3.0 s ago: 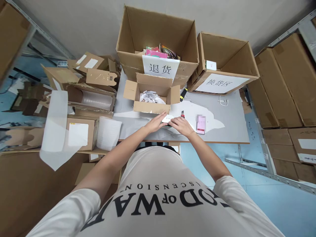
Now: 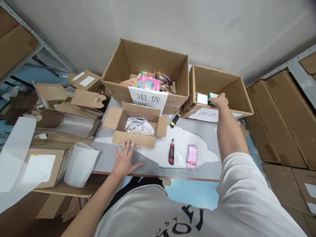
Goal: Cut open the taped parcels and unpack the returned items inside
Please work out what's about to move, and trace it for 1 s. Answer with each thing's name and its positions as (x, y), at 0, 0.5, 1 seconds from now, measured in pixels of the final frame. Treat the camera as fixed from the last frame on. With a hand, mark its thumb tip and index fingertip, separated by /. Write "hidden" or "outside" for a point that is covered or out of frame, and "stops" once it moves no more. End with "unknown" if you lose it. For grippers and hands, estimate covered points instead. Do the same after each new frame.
left hand: (142, 162)/(135, 144) (139, 160)/(132, 144) (137, 156)/(127, 141)
right hand: (210, 100)/(218, 97) (209, 102)/(214, 98) (214, 97)/(224, 90)

